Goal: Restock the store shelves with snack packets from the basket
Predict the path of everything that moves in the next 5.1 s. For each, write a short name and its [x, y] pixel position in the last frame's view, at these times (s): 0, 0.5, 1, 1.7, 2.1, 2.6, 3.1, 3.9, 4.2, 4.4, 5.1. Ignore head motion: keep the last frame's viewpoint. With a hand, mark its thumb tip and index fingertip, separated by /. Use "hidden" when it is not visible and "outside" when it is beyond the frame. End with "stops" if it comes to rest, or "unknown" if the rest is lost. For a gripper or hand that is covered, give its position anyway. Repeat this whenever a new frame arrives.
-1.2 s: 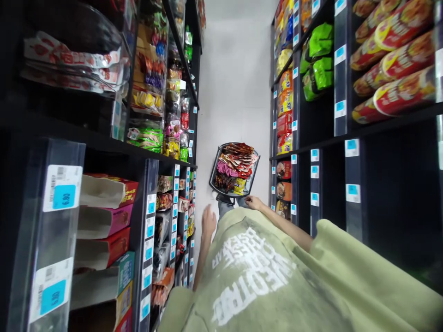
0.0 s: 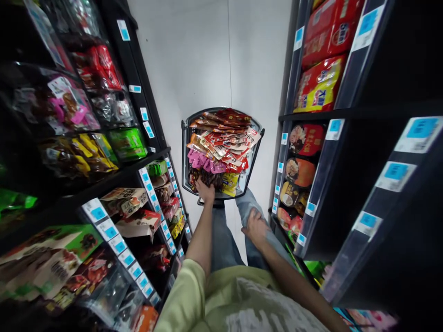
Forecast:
bunch of dark brown snack packets: [199, 181] [199, 180] [199, 192] [202, 189] [200, 189] [201, 185] [191, 205] outside outside outside outside
left hand: [211, 185]/[201, 177] [205, 188]/[200, 179] [200, 195]/[197, 190] [205, 189]/[204, 182] [201, 191]/[200, 189] [202, 181]/[198, 181] [186, 209]/[185, 209] outside outside outside outside
right hand: [245, 229]/[253, 210] [245, 229]/[255, 211] [246, 234]/[253, 218] [245, 236]/[253, 222] [245, 235]/[253, 221] [245, 235]/[253, 221] [245, 238]/[255, 222] outside outside outside outside

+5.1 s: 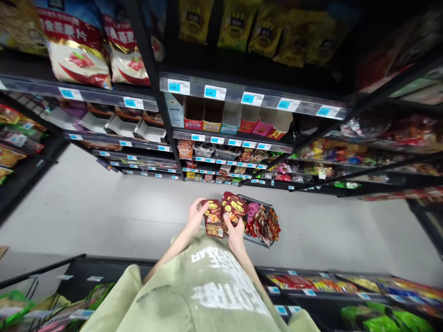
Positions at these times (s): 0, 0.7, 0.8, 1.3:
bunch of dark brown snack packets: [224, 214] [223, 221] [221, 222] [223, 226]
left hand: [209, 203]/[207, 201] [222, 216]/[220, 216] [219, 218]/[217, 215] [209, 216]/[209, 220]
right hand: [227, 216]/[231, 210] [217, 227]/[221, 217] [218, 230]/[220, 219] [229, 222]/[225, 216]

